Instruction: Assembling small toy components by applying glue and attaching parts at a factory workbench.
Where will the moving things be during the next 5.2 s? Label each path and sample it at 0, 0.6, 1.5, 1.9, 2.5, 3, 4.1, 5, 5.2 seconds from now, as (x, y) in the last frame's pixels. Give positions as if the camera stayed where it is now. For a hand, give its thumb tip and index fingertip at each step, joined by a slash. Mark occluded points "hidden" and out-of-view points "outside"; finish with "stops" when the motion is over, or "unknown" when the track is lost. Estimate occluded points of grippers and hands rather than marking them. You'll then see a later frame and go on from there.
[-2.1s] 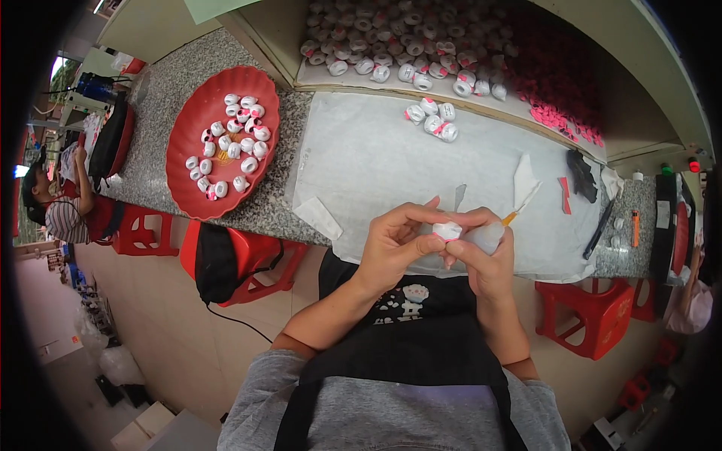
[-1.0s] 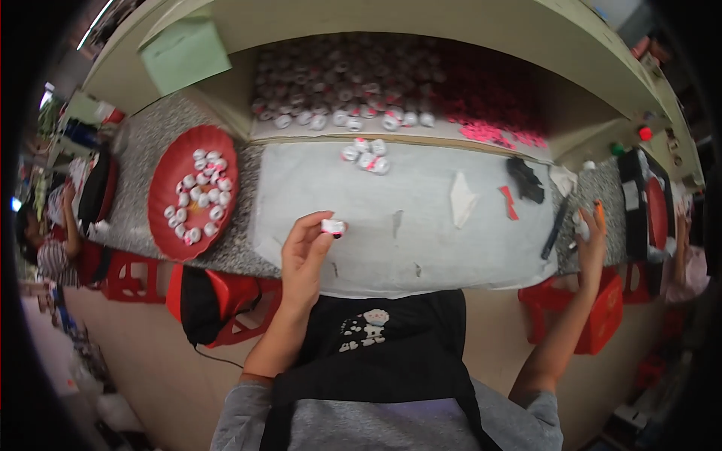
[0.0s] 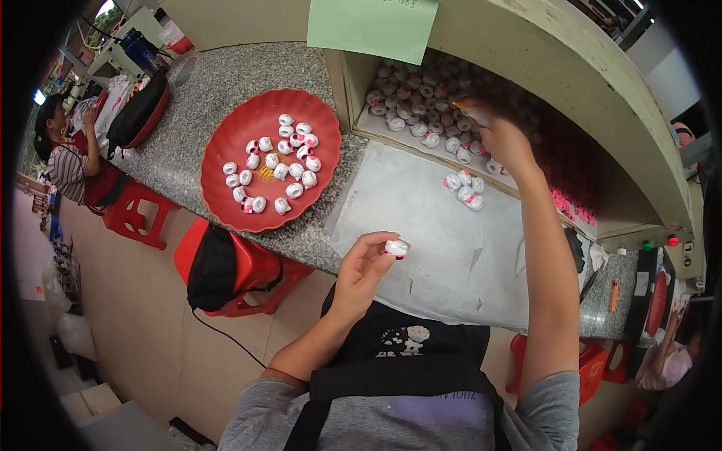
translucent glue bottle with orange nozzle: (478, 115) (485, 131) (490, 279) (495, 283) (510, 286) (533, 283) (576, 296) (581, 295) (559, 287)
white toy shell with pink trim: (396, 248) (414, 236) (461, 268) (463, 279) (485, 275) (506, 265) (571, 282) (592, 286) (598, 287)
white toy shell with pink trim: (475, 202) (475, 202) (475, 202) (475, 202) (475, 202) hidden (469, 241) (479, 215) (479, 215)
left hand: (392, 257)/(395, 238) (409, 246)/(409, 226) (456, 276)/(461, 257) (456, 288)/(462, 273) (480, 282)/(491, 264) (471, 205)/(475, 199) (459, 248)/(469, 236) (434, 120)/(437, 104) (445, 117)/(458, 102)
right hand: (484, 136)/(472, 114) (478, 137)/(468, 117) (461, 281)/(466, 256) (464, 289)/(467, 269) (484, 286)/(489, 271) (518, 279)/(534, 258) (564, 288)/(575, 281) (571, 284)/(578, 278) (547, 277)/(555, 270)

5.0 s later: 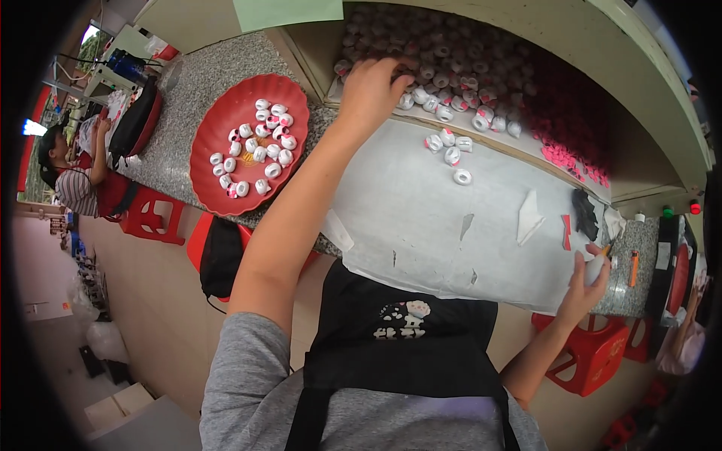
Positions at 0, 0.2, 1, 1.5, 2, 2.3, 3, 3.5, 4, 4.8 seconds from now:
translucent glue bottle with orange nozzle: (594, 268) (568, 258) (520, 246) (523, 268) (529, 304) (502, 317) (497, 320) stops
white toy shell: hidden hidden (461, 221) (439, 242) (442, 243) (441, 245) stops
left hand: (407, 81)/(408, 64) (422, 77)/(433, 59) (459, 230)/(468, 211) (441, 257)/(443, 229) (441, 262)/(440, 227) (440, 264)/(439, 228) stops
right hand: (583, 255)/(591, 248) (554, 247)/(563, 238) (494, 244)/(507, 216) (528, 274)/(529, 248) (514, 324)/(544, 290) (469, 335)/(521, 312) (460, 339)/(511, 315) stops

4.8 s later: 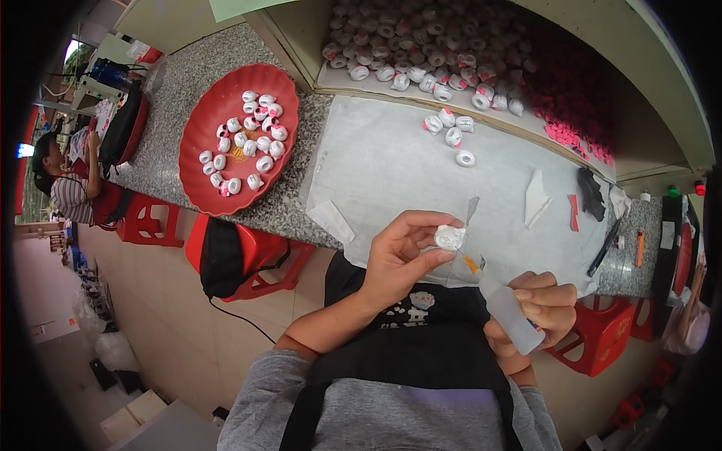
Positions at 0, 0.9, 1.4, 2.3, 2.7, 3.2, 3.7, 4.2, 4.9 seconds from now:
translucent glue bottle with orange nozzle: (510, 315) (576, 272) (568, 293) (578, 256) (531, 274) (506, 272) (499, 274) (497, 280) (514, 299)
white toy shell: (449, 238) (430, 186) (420, 164) stops
black wiping cloth: (591, 194) (591, 194) (594, 197) (545, 243) (519, 220) (519, 209) (515, 206) (523, 195) (536, 238)
left hand: (448, 258)/(447, 220) (463, 185)/(481, 158) (577, 176)/(585, 171) (546, 262)/(563, 226) (516, 221)/(520, 216) (502, 221)/(512, 226) (502, 227)/(507, 229) (506, 209)/(511, 201) (523, 248)/(528, 241)
right hand: (476, 329)/(527, 307) (564, 272)/(581, 259) (577, 283)/(580, 267) (553, 245)/(561, 240) (541, 257)/(539, 239) (514, 248)/(505, 239) (508, 246)/(499, 245) (504, 262)/(498, 264) (523, 276)/(514, 276)

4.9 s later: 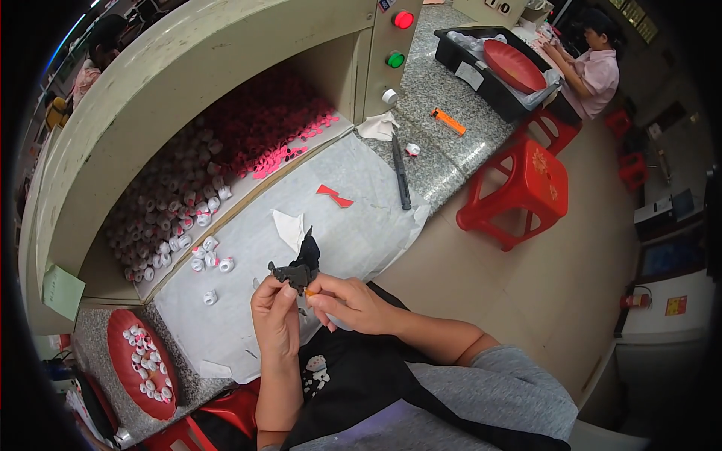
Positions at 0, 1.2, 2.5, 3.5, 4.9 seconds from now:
translucent glue bottle with orange nozzle: (333, 316) (353, 296) (327, 286) (291, 279) (273, 333)
white toy shell: (210, 297) (210, 297) (210, 297) (209, 299) (238, 317)
black wiping cloth: (300, 264) (340, 152) (349, 153) stops
left hand: (287, 287)/(288, 278) (329, 182)/(335, 170) (228, 316)/(224, 301) (221, 299)/(204, 289) (252, 326)/(233, 307)
right hand: (315, 298)/(315, 302) (347, 282)/(339, 286) (315, 292)/(312, 270) (292, 287)/(281, 263) (272, 357)/(273, 317)

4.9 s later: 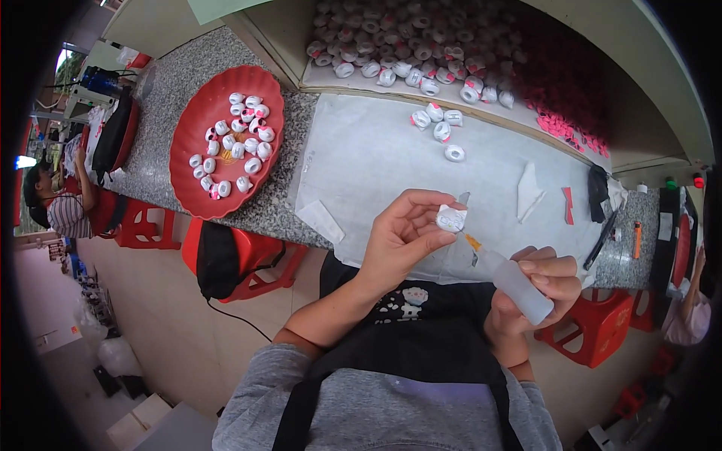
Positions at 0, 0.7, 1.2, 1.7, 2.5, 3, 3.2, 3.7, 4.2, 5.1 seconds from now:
translucent glue bottle with orange nozzle: (519, 289) (514, 291) (520, 290) (519, 290) (517, 290) (566, 175) (553, 104) (559, 108) (523, 233) (498, 243)
white toy shell: (451, 218) (454, 218) (454, 221) (456, 224) (458, 222) (416, 193) (417, 197) (413, 197) (438, 210) (452, 223)
small pink and black toy part: hidden hidden hidden hidden hidden hidden hidden hidden (480, 224) (452, 232)
left hand: (452, 238)/(449, 201) (452, 240)/(448, 203) (452, 242)/(448, 205) (454, 245)/(454, 208) (454, 242)/(458, 210) (419, 211)/(408, 178) (421, 215)/(410, 181) (425, 214)/(419, 181) (443, 227)/(439, 196) (443, 235)/(449, 210)

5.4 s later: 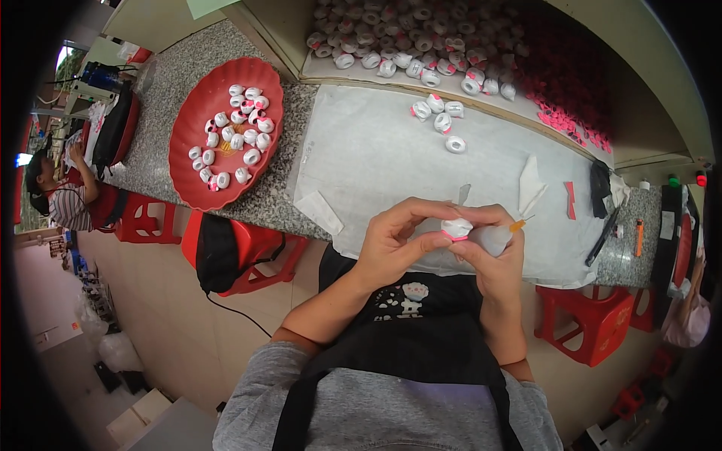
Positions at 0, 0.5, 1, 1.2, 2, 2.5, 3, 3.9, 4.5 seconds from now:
translucent glue bottle with orange nozzle: (493, 238) (493, 240) (493, 242) (493, 244) (478, 244) (514, 249) (616, 260) (620, 259) (546, 232)
white toy shell with pink trim: (455, 144) (455, 144) (455, 144) (455, 144) (455, 144) (455, 144) (455, 144) (455, 144) (450, 164)
white toy shell: (456, 228) (453, 233) (454, 229) (454, 232) (437, 236) (479, 240) (607, 236) hidden hidden
small pink and black toy part: (456, 238) (454, 242) (453, 238) (454, 241) (433, 246) (474, 248) hidden hidden hidden
left hand: (445, 238)/(447, 212) (445, 245)/(445, 223) (442, 242)/(448, 216) (442, 243)/(447, 220) (433, 248)/(432, 224) (472, 250)/(472, 229) (468, 169)/(476, 150) (438, 80)/(442, 67) (448, 178)/(448, 164)
right hand: (450, 247)/(459, 214) (449, 250)/(459, 225) (453, 246)/(459, 215) (453, 247)/(459, 217) (440, 253)/(445, 225) (481, 257)/(486, 232) (605, 244)/(612, 235) (614, 249)/(621, 243) (530, 234)/(552, 207)

